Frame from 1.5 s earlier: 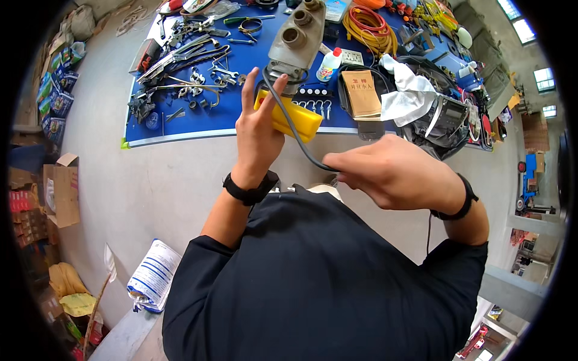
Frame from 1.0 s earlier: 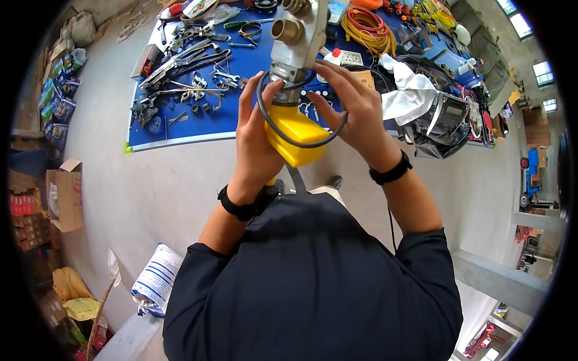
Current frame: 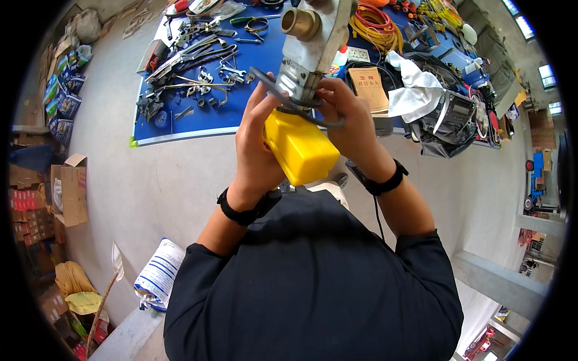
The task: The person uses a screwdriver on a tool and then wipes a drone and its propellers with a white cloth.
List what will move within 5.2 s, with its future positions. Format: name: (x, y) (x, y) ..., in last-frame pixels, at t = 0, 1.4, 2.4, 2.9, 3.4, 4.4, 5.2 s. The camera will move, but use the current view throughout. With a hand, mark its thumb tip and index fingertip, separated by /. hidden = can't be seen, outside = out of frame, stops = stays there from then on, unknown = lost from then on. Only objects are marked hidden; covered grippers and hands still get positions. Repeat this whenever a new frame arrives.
yellow pipe welding tool with cord: (296, 101) (284, 121) (303, 107) (276, 90) (294, 99) (326, 126) (343, 162)
left hand: (315, 145)/(283, 93) (278, 180)/(284, 105) (301, 145)/(307, 88) (284, 136)/(275, 77) (290, 150)/(279, 82) (314, 173)/(322, 124) (308, 177)/(339, 160)
right hand: (319, 100)/(313, 83) (339, 118)/(334, 113) (377, 147)/(375, 138) (391, 136)/(388, 131) (380, 125)/(381, 119) (386, 132)/(389, 132) (363, 122)/(364, 88)

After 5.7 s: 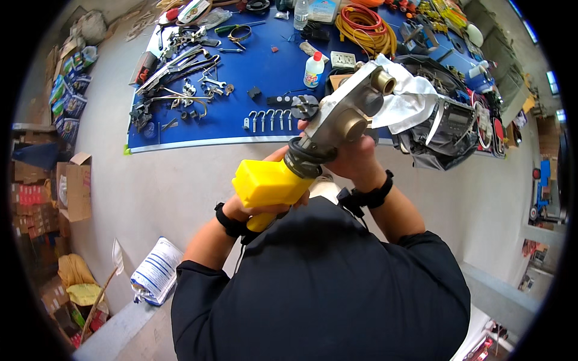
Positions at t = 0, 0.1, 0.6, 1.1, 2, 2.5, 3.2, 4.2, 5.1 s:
yellow pipe welding tool with cord: (303, 161) (323, 140) (287, 100) (257, 65) (275, 70) (271, 67) stops
small round metal disc: (229, 88) (229, 88) (229, 88) (229, 88) (229, 88) (229, 88) (234, 84) (320, 84) (264, 86)
left hand: (290, 210)/(303, 151) (309, 194)/(305, 133) (285, 145)/(286, 125) (251, 98)/(258, 98) (238, 100)/(241, 95) (217, 92)/(217, 85) (230, 82)/(230, 84) (314, 81)/(316, 83) (255, 85)/(261, 87)
right hand: (375, 137)/(315, 105) (365, 106)/(316, 97) (277, 91)/(277, 86) (273, 67)/(276, 68) (301, 76)/(305, 80) (298, 81)/(296, 83) (293, 98)/(292, 100) (335, 76)/(326, 80) (272, 79)/(269, 85)

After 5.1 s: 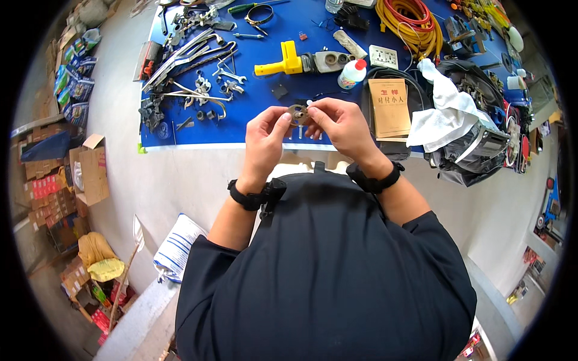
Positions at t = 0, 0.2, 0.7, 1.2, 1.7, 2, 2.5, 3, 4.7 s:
small round metal disc: (298, 115) (289, 106) (379, 143) (463, 258) (491, 252) hidden hidden hidden (539, 128)
left hand: (287, 114)/(295, 113) (283, 97)/(293, 101) (382, 126)/(366, 143) (470, 248)/(460, 241) (498, 243)/(495, 248) (513, 227)/(507, 230) (532, 221)/(526, 223) (545, 215)/(541, 217) (541, 130)/(541, 129)
right hand: (310, 112)/(305, 115) (300, 102)/(297, 104) (392, 140)/(382, 139) (469, 267)/(461, 262) (487, 253)/(485, 258) (501, 234)/(503, 236) (524, 224)/(523, 230) (541, 218)/(540, 222) (538, 128)/(536, 128)

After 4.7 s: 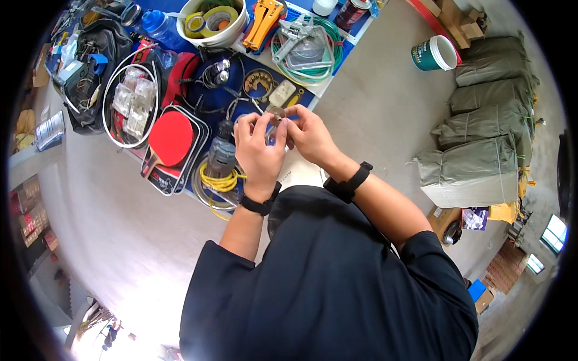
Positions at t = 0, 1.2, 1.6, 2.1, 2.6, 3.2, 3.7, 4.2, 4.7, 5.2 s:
small round metal disc: (275, 116) (260, 87) (259, 86) (262, 84) (262, 84) hidden hidden hidden hidden hidden
left hand: (283, 123)/(272, 117) (260, 94)/(262, 93) (262, 95)/(262, 94) (253, 134)/(252, 132) (241, 252)/(239, 250) (234, 279)/(234, 279) (146, 255)/(148, 254) (128, 231)/(131, 233) (54, 156)/(56, 155) (53, 143)/(55, 143)
right hand: (283, 119)/(281, 118) (354, 96)/(349, 97) (360, 103)/(356, 104) (365, 120)/(362, 119) (303, 204)/(302, 202) (257, 221)/(263, 221) (189, 194)/(194, 196) (96, 145)/(99, 145) (78, 119)/(81, 119) (51, 84)/(53, 83)

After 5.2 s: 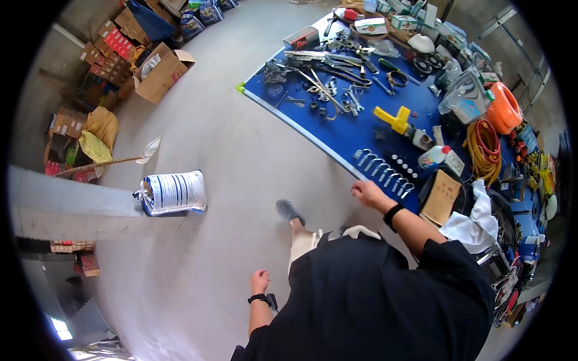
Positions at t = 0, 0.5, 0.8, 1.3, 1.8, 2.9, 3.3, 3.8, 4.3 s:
black folding drone: (275, 73) (275, 73) (275, 73) (276, 80) (258, 54) (243, 70) (277, 108) (329, 142) (387, 142)
left hand: (266, 271)/(267, 270) (227, 160)/(228, 162) (246, 92)/(247, 92) (268, 85)/(267, 84) (255, 55)/(258, 52) (245, 61)/(252, 57) (276, 88)/(283, 78) (333, 119)/(335, 119) (377, 128)/(382, 122)
right hand: (355, 190)/(353, 190) (311, 108)/(313, 107) (302, 80)/(305, 75) (288, 76)/(291, 75) (267, 60)/(272, 55) (251, 80)/(267, 76) (288, 126)/(299, 135) (336, 160)/(340, 168) (392, 158)/(390, 162)

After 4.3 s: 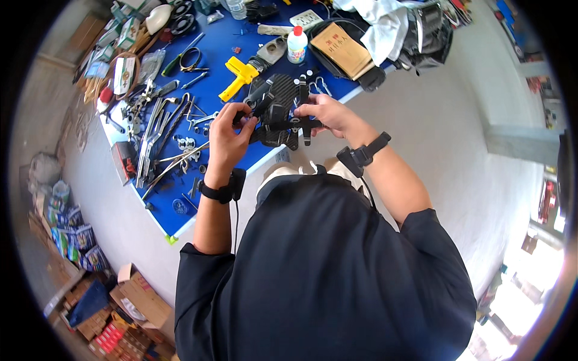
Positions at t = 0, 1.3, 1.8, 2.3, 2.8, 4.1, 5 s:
black folding drone: (275, 112) (365, 91) (369, 87) (354, 86) (376, 88) (364, 76) (392, 63)
left hand: (255, 119)/(249, 111) (338, 120)/(309, 103) (352, 116)/(317, 96) (339, 122)/(321, 106) (364, 119)/(350, 106) (360, 137)/(337, 90) (381, 151)/(355, 93)
right hand: (295, 109)/(295, 110) (411, 93)/(395, 94) (410, 61)/(392, 71) (401, 83)/(364, 86) (390, 118)/(367, 116) (400, 61)/(382, 80) (423, 46)/(402, 56)

